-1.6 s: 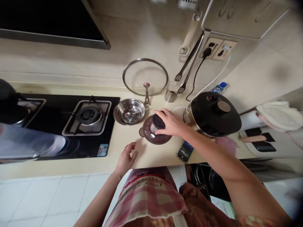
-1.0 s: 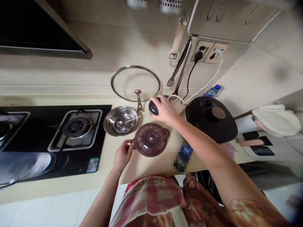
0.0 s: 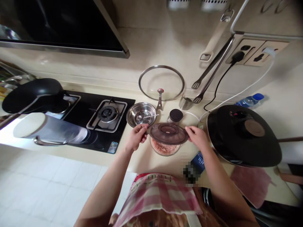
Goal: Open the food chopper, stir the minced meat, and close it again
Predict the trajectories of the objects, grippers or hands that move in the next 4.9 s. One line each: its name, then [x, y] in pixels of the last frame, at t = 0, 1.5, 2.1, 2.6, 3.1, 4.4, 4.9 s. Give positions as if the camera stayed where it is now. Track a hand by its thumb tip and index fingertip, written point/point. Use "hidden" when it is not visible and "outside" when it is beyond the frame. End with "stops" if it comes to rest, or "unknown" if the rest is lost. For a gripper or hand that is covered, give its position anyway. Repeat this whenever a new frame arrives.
translucent purple chopper lid: [168, 133] [154, 120] [148, 117] [155, 122] [154, 121] [142, 117] [146, 118]
left hand: [149, 126]/[148, 128] [137, 131]/[138, 134] [133, 132]/[135, 136] [136, 134]/[138, 138] [135, 133]/[137, 137] [124, 133]/[127, 137] [129, 132]/[131, 137]
right hand: [185, 128]/[183, 131] [183, 128]/[180, 125] [176, 128]/[167, 128] unknown

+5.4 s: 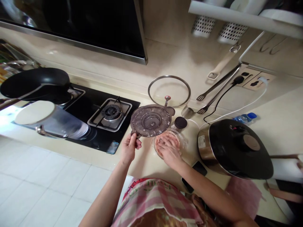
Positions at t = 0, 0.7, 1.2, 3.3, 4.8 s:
translucent purple chopper lid: [151, 120] [165, 126] [173, 128] [185, 133] [183, 134]
water pitcher with white lid: [51, 121] [51, 121] [51, 121] [55, 123] [156, 151]
left hand: [137, 133]/[137, 138] [149, 136]/[150, 140] [155, 139]/[156, 140] [57, 127]/[59, 135] [159, 150]/[150, 154]
right hand: [160, 148]/[156, 145] [177, 138]/[176, 128] [167, 146]/[162, 137] [191, 142]/[188, 145] [193, 143]/[188, 145]

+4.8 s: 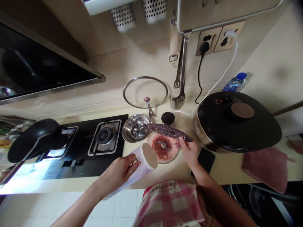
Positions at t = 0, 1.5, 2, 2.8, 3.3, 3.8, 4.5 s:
translucent purple chopper lid: [169, 132] [171, 128] [172, 126] [157, 134] [145, 135] [149, 136] [159, 132]
water pitcher with white lid: [133, 168] [122, 167] [78, 171] [76, 172] stops
left hand: [140, 162]/[134, 169] [98, 166]/[100, 180] [57, 183]/[54, 195] [136, 141]/[139, 141] [131, 149]/[135, 151] [136, 151]/[137, 154] [143, 149]/[146, 150]
right hand: [180, 137]/[179, 140] [179, 135]/[179, 139] [179, 135]/[179, 139] [169, 134]/[171, 138] [167, 137]/[159, 130] [169, 136]/[159, 129] [159, 152]/[150, 145]

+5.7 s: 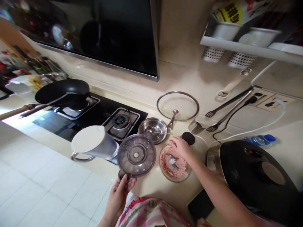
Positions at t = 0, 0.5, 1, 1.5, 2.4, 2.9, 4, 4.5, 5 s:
translucent purple chopper lid: [136, 155] [132, 159] [139, 154] [139, 154] [140, 153] [141, 153] [142, 151] stops
small metal spoon: [159, 133] [159, 133] [181, 154] [171, 155] [183, 173] [171, 168] [184, 166] [191, 168] [179, 151]
left hand: [130, 175]/[128, 176] [126, 180]/[124, 181] [130, 174]/[129, 174] [130, 173]/[129, 174] [131, 172]/[131, 173] [132, 171]/[131, 171] [134, 169]/[132, 171] stops
right hand: [171, 142]/[169, 141] [169, 134]/[168, 135] [195, 167]/[188, 159] [187, 163]/[180, 157] [200, 182]/[190, 179] [186, 174]/[178, 172] [198, 167]/[191, 170] [201, 166]/[195, 171] [195, 161]/[186, 157]

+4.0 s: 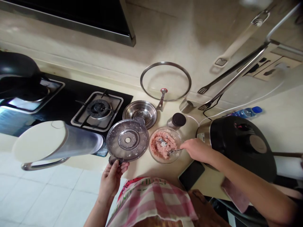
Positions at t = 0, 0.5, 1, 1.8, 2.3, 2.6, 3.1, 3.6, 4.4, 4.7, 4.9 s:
translucent purple chopper lid: [128, 140] [128, 138] [128, 139] [129, 136] [129, 135] [123, 133] [119, 133] [119, 133] [145, 133] [165, 146] [169, 149]
small metal spoon: [174, 151] [181, 153] [169, 136] [174, 144] [179, 148] [180, 146] [181, 149] [178, 141] [154, 123] [146, 118] [146, 118]
left hand: [120, 161]/[119, 161] [119, 160]/[119, 161] [118, 160]/[118, 161] [118, 159]/[119, 159] [116, 159]/[118, 158] [112, 158]/[113, 157] [110, 158]/[112, 158] [110, 158]/[112, 157] [126, 151]/[128, 148] [142, 146]/[143, 143] [147, 144]/[153, 140]
right hand: [188, 149]/[182, 152] [192, 148]/[186, 153] [186, 142]/[177, 140] [189, 155]/[182, 150] [191, 160]/[187, 155] [191, 161]/[186, 157] [190, 164]/[186, 158] [190, 152]/[185, 148] [170, 127]/[168, 128] [190, 143]/[181, 138] [189, 142]/[186, 138]

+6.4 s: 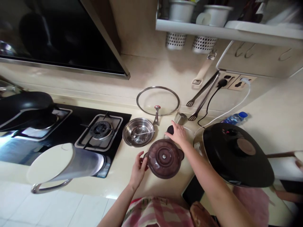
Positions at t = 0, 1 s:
black-topped chopper motor unit: [170, 131] [163, 159]
right hand: [167, 133]/[173, 122] [167, 165]/[152, 143]

